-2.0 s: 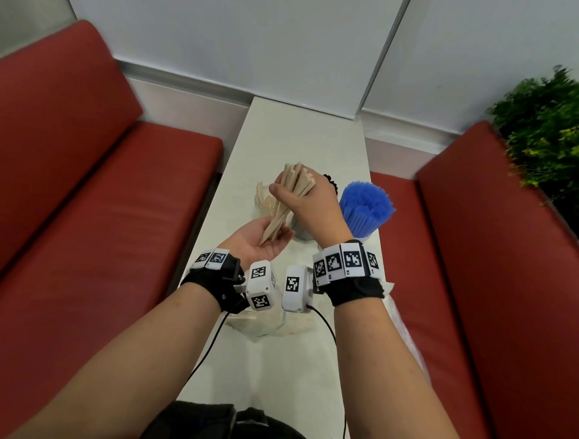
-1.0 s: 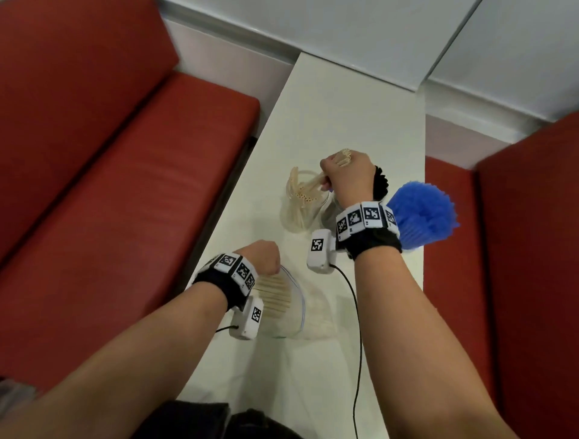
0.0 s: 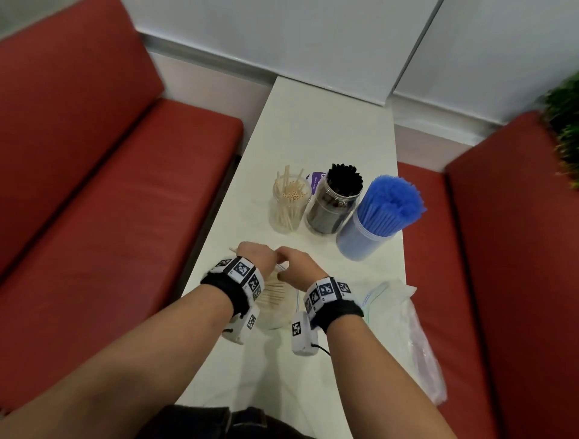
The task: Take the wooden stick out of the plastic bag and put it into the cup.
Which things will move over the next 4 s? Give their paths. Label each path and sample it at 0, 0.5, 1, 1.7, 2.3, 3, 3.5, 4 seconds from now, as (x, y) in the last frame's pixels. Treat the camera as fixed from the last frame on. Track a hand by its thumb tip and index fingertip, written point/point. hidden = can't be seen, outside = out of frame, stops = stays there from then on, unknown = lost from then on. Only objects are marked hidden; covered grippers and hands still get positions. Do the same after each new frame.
bundle of wooden sticks: (279, 266) (295, 228) (334, 149) (299, 196) (315, 147) hidden hidden hidden
bundle of wooden sticks: hidden hidden hidden hidden hidden hidden (243, 238) (301, 230)
left hand: (265, 258)/(268, 258) (338, 189)/(312, 205) (297, 178)/(320, 182) (279, 213)/(277, 216) (270, 257)/(270, 260) (264, 269)/(266, 272) (271, 258)/(268, 261) (352, 201)/(351, 208)
right hand: (282, 274)/(274, 261) (279, 240)/(283, 253) (297, 161)/(302, 179) (294, 184)/(297, 192) (320, 138)/(316, 141) (288, 179)/(299, 172) (291, 252)/(281, 239) (282, 222)/(287, 234)

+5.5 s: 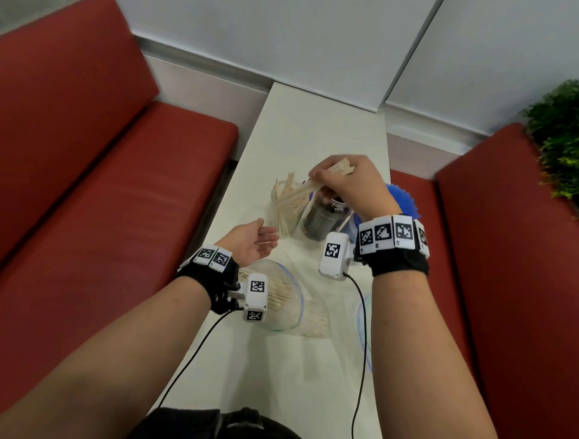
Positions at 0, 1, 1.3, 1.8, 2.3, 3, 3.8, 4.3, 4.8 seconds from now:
bundle of wooden sticks: hidden hidden hidden (248, 231) (310, 193) (320, 181) (297, 205) (308, 170) hidden
left hand: (263, 222)/(275, 232) (267, 284)/(270, 274) (264, 268)/(265, 272) (277, 246)/(271, 244) (335, 116)/(340, 119) (315, 208)/(321, 221) (280, 227)/(277, 228) (274, 254)/(272, 262) (270, 288)/(270, 273)
right hand: (314, 174)/(314, 177) (280, 178)/(295, 161) (288, 197)/(287, 178) (268, 277)/(269, 263) (287, 197)/(294, 215) (293, 163)/(309, 179) (301, 188)/(305, 191) (318, 151)/(319, 154) (280, 181)/(291, 166)

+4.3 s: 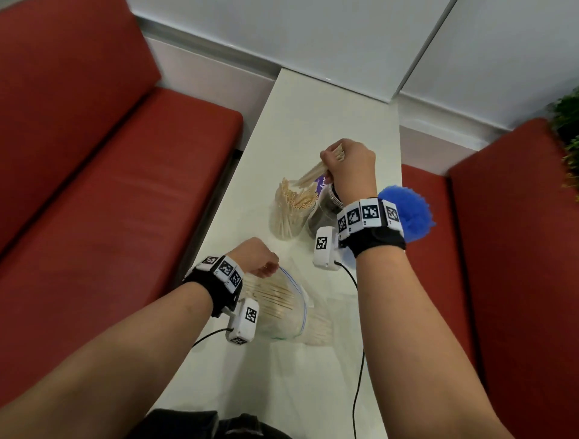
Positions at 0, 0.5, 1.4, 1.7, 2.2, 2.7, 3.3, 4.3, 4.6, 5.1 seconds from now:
bundle of wooden sticks: hidden hidden hidden hidden (365, 153) (346, 179) (313, 207) hidden hidden hidden
left hand: (276, 260)/(274, 268) (271, 294)/(271, 277) (266, 268)/(265, 263) (284, 254)/(281, 254) (287, 159)/(297, 181) (328, 202)/(343, 209) (294, 217)/(298, 228) (269, 298)/(270, 283) (265, 281)/(268, 278) (267, 269)/(265, 269)
right hand: (327, 151)/(327, 155) (284, 182)/(297, 165) (271, 287)/(266, 266) (269, 269)/(270, 279) (325, 151)/(338, 174) (322, 141)/(342, 157) (312, 201)/(314, 203) (294, 172)/(300, 158) (283, 186)/(295, 165) (284, 269)/(273, 248)

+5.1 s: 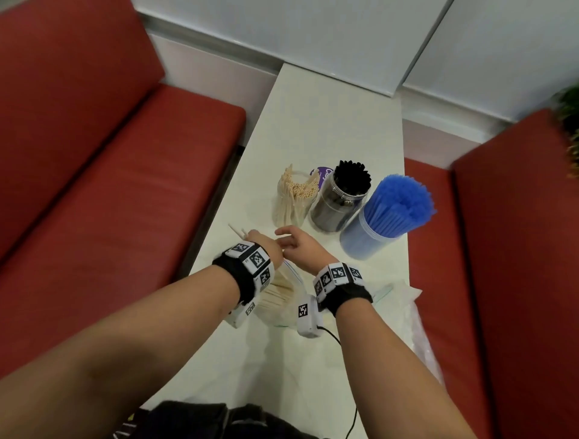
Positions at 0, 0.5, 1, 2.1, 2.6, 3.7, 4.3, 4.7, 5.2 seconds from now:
bundle of wooden sticks: (241, 234) (302, 168) (380, 124) (320, 164) (306, 173) hidden hidden hidden hidden
bundle of wooden sticks: hidden hidden hidden hidden hidden hidden (306, 233) (378, 121) (337, 158)
left hand: (270, 257)/(268, 257) (350, 224)/(346, 226) (307, 194)/(333, 222) (274, 207)/(287, 215) (285, 261)/(284, 261) (278, 252)/(276, 255) (332, 221)/(324, 205) (306, 173)/(325, 199) (318, 180)/(326, 191)
right hand: (286, 256)/(276, 237) (296, 226)/(295, 229) (332, 115)/(349, 151) (326, 151)/(325, 155) (305, 165)/(302, 169) (305, 241)/(288, 228) (289, 228)/(292, 238) (337, 105)/(356, 151) (315, 122)/(326, 147)

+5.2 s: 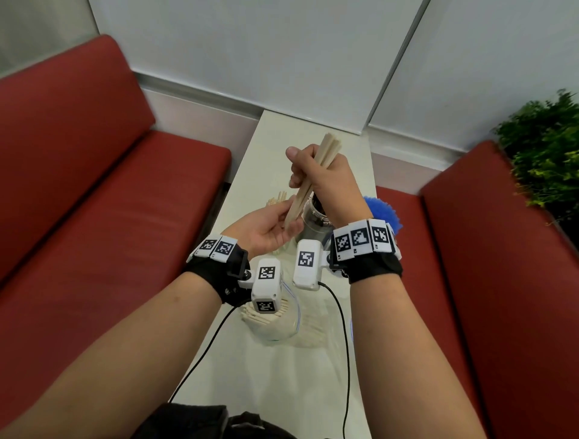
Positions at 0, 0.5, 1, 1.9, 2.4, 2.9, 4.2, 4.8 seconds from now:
bundle of wooden sticks: (310, 181) (295, 175) (296, 185) hidden hidden hidden hidden hidden
bundle of wooden sticks: hidden hidden hidden (230, 289) (243, 275) hidden (327, 216) (306, 216)
left hand: (297, 202)/(304, 210) (273, 196)/(283, 206) (266, 249)/(270, 254) (262, 297)/(265, 291) (264, 285)/(266, 282) (289, 261)/(283, 265) (315, 235)/(312, 242) (274, 246)/(282, 256)
right hand: (290, 153)/(299, 172) (292, 166)/(292, 169) (295, 179)/(292, 184) (273, 205)/(286, 183) (292, 242)/(278, 233) (276, 279)/(270, 268) (312, 178)/(315, 203) (307, 206)/(308, 209)

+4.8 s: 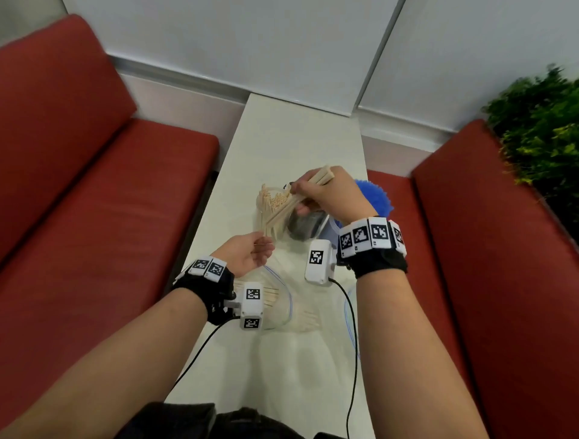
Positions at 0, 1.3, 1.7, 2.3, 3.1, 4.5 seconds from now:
bundle of wooden sticks: hidden (223, 270) (225, 242) (283, 174) (331, 140) (284, 179)
left hand: (264, 233)/(272, 243) (251, 280)/(251, 280) (256, 260)/(254, 258) (340, 220)/(336, 227) (310, 188)/(328, 189) (271, 293)/(266, 287)
right hand: (295, 190)/(297, 193) (261, 194)/(272, 171) (265, 279)/(258, 258) (271, 230)/(276, 231) (294, 135)/(306, 141) (276, 179)/(276, 183)

